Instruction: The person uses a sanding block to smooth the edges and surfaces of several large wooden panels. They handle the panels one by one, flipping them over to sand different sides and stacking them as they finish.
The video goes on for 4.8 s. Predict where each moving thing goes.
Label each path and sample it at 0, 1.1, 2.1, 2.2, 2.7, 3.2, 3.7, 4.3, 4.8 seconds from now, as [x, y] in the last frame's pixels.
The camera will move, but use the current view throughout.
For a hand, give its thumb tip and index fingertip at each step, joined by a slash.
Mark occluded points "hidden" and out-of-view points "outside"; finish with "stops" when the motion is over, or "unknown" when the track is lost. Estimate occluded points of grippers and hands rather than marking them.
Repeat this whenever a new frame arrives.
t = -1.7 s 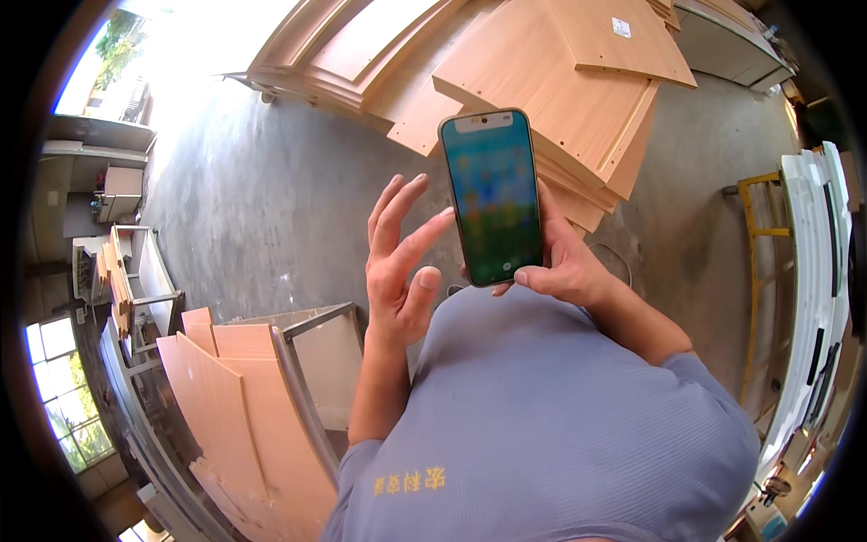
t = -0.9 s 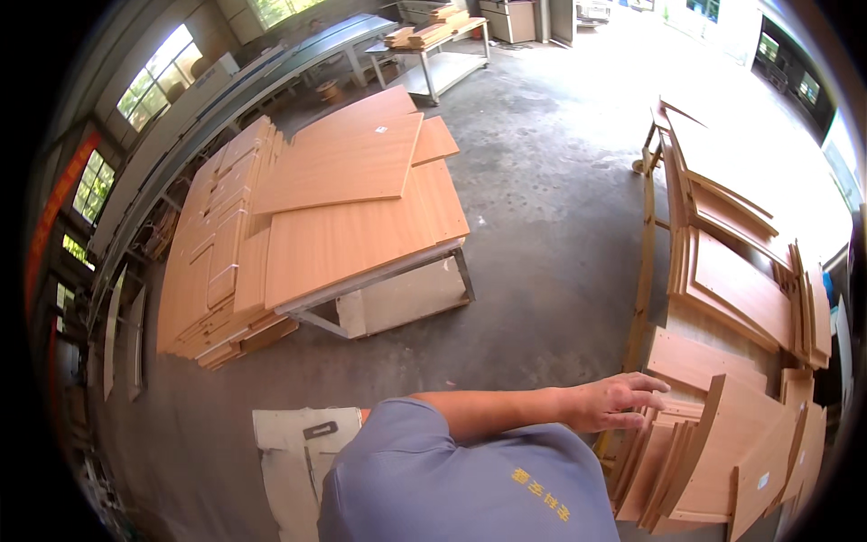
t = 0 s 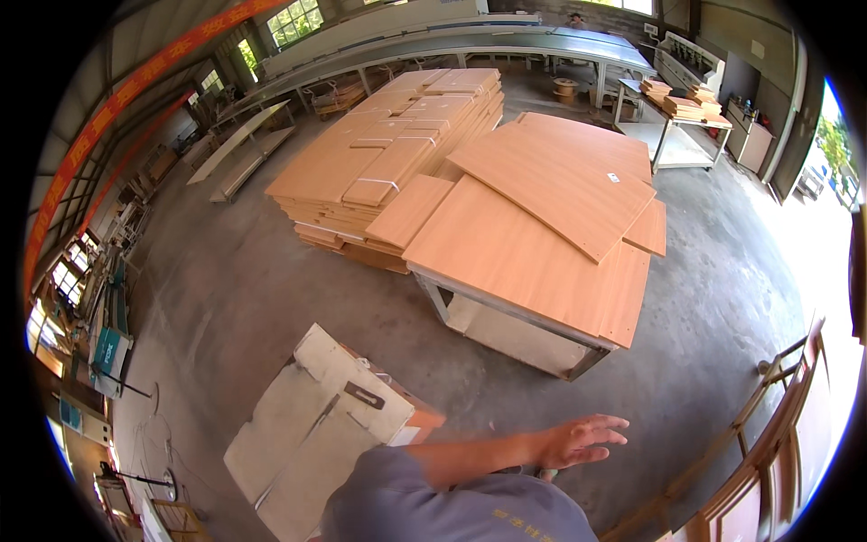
metal cart loaded with wooden panels: [522, 291] [522, 291] [540, 266] [547, 264] [586, 257] [620, 257] [620, 265] [637, 256] [636, 252]
large wooden panel with notched corner: [555, 180] [555, 180] [586, 191] [592, 192] [602, 192] [635, 191] [628, 194] [627, 201] [642, 197]
rectangular wooden panel with drilled holes and label: [589, 138] [589, 138] [618, 135] [626, 137] [628, 139] [633, 136] [586, 137] [605, 128] [607, 138]
left hand: [606, 457]/[623, 441] [458, 315]/[447, 319] [465, 275]/[461, 283] [473, 284]/[472, 294] [507, 331]/[512, 347] [576, 341]/[578, 323] [546, 363]/[540, 344] [608, 229]/[609, 211] [593, 180]/[582, 169]
right hand: [624, 487]/[610, 483] [629, 376]/[629, 382] [632, 317]/[631, 335] [641, 313]/[641, 331] [704, 304]/[718, 314] [660, 333]/[653, 335] [693, 345]/[681, 353] [658, 314]/[658, 318] [631, 280]/[622, 292]

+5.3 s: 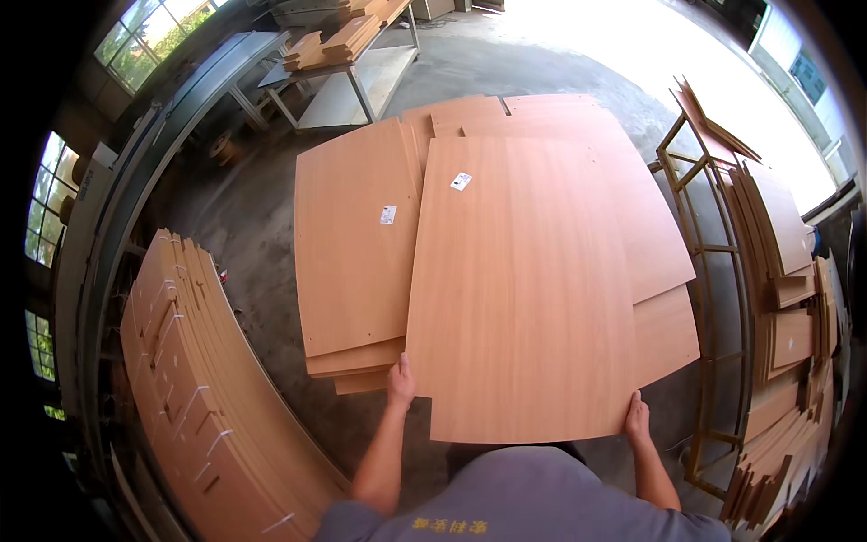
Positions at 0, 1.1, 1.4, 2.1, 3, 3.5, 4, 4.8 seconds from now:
large wooden panel with notched corner: [522, 282] [590, 229] stops
rectangular wooden panel with drilled holes and label: [356, 237] [363, 243] [361, 243] [372, 256] [368, 266] stops
flat black sanding tool: outside outside outside outside outside outside outside [361, 432]
left hand: [403, 353]/[411, 363] [343, 350]/[319, 348] [320, 308]/[302, 308] [327, 319]/[323, 305] [530, 474]/[534, 460] [382, 466]/[380, 456] [425, 483]/[440, 482] [360, 403]/[357, 413]
right hand: [637, 391]/[622, 400] [506, 331]/[510, 304] [435, 305]/[459, 282] [440, 357]/[456, 345] outside outside [421, 526]/[444, 510] [441, 537]/[449, 530]

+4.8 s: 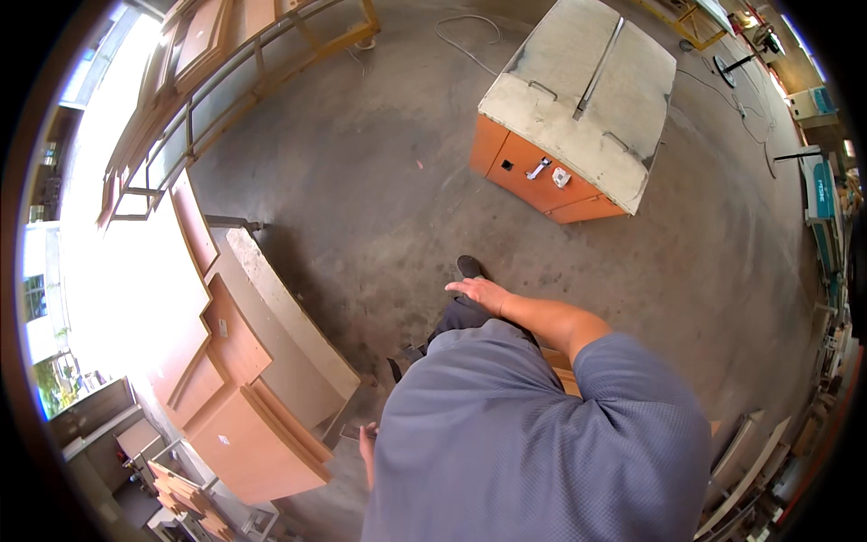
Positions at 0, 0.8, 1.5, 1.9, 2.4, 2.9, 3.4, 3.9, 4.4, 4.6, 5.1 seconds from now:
smartphone: hidden [603, 168] [574, 232] hidden hidden hidden hidden hidden hidden hidden hidden
flat black sanding tool: [355, 431] [387, 366] [289, 490] [243, 494] [208, 444] [212, 420] [213, 414] [214, 418] [196, 440] [187, 454] [179, 468]
left hand: [361, 426]/[375, 424] [375, 373]/[390, 377] [353, 387]/[358, 382] [309, 446]/[298, 447] [287, 456]/[279, 467] [276, 457]/[270, 469] [277, 457]/[269, 469] [277, 457]/[269, 469] [278, 455]/[269, 467] [278, 454]/[270, 466] [283, 451]/[276, 463]
right hand: [466, 303]/[453, 297] [609, 183]/[608, 185] [409, 330]/[373, 301] [301, 402]/[277, 385] [266, 387]/[255, 371] [261, 386]/[252, 374] [259, 382]/[248, 368] [263, 387]/[253, 372] [241, 399]/[234, 388] [229, 408]/[224, 399] [206, 425]/[206, 420]

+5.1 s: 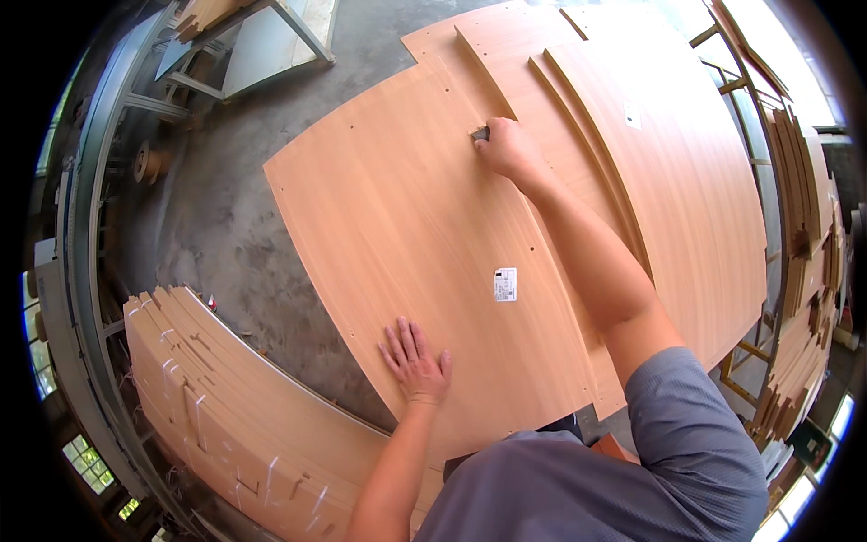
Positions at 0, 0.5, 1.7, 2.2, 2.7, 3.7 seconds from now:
flat black sanding tool: [482, 134] [463, 72] [288, 166] [291, 163] [300, 188] [342, 289]
left hand: [445, 354]/[410, 323] [453, 358]/[418, 328] [466, 351]/[435, 321] [467, 346]/[436, 317] [463, 342]/[433, 314] [452, 388]/[434, 369]
right hand: [484, 144]/[492, 142] [464, 82]/[455, 65] [297, 168]/[279, 168] [302, 158]/[285, 173] [309, 181]/[297, 200] [353, 296]/[331, 286]

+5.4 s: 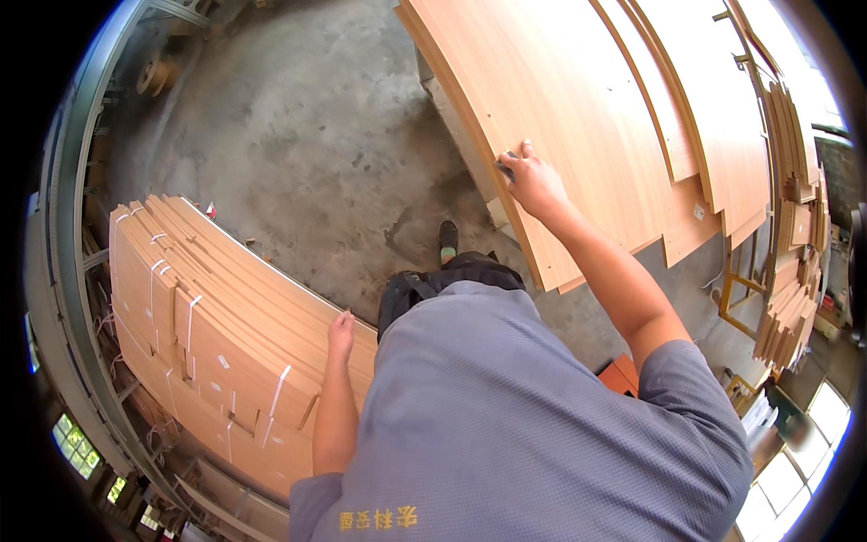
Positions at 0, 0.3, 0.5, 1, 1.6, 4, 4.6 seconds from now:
rectangular wooden panel with drilled holes and label: [549, 122] [549, 122] [549, 122] [549, 122] [549, 122] [504, 83] [631, 67]
flat black sanding tool: [508, 168] [474, 104] [454, 64] [488, 1] [509, 289] [488, 300] [684, 253]
left hand: [351, 317]/[351, 315] [328, 274]/[329, 274] [318, 234]/[320, 236] [381, 43]/[387, 13] [562, 45]/[573, 21] outside outside
right hand: [516, 183]/[501, 158] [483, 110]/[468, 98] [463, 69]/[450, 59] [474, 7]/outside [505, 279]/[521, 300] [472, 307]/[502, 287] [697, 255]/[718, 249]

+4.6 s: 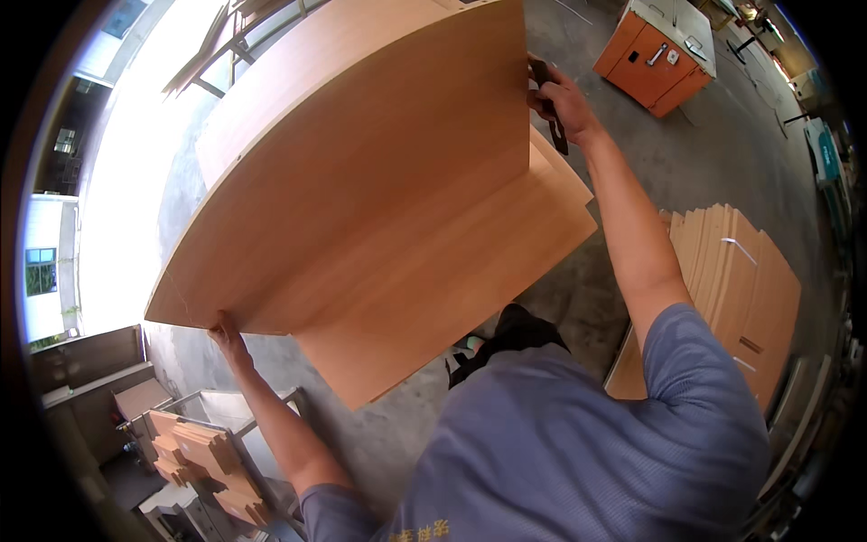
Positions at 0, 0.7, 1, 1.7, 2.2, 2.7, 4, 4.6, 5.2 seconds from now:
rectangular wooden panel with drilled holes and label: [359, 183] [441, 243] stops
flat black sanding tool: [549, 104] [593, 244] [596, 241] [511, 105] [509, 103] [526, 123] [403, 158] [285, 228] [318, 299]
left hand: [220, 312]/[216, 310] [350, 262]/[321, 257] [350, 263]/[320, 257] [358, 273]/[328, 263] [358, 277]/[328, 265] [354, 282]/[325, 269] [379, 264]/[345, 255] [377, 347]/[355, 333] [372, 377]/[341, 389]
right hand: [547, 91]/[526, 59] [587, 251]/[601, 234] [589, 244]/[600, 230] [510, 112]/[511, 105] [507, 107]/[508, 100] [519, 122]/[517, 120] [402, 164]/[386, 161] [289, 236]/[280, 241] [336, 325]/[333, 335]

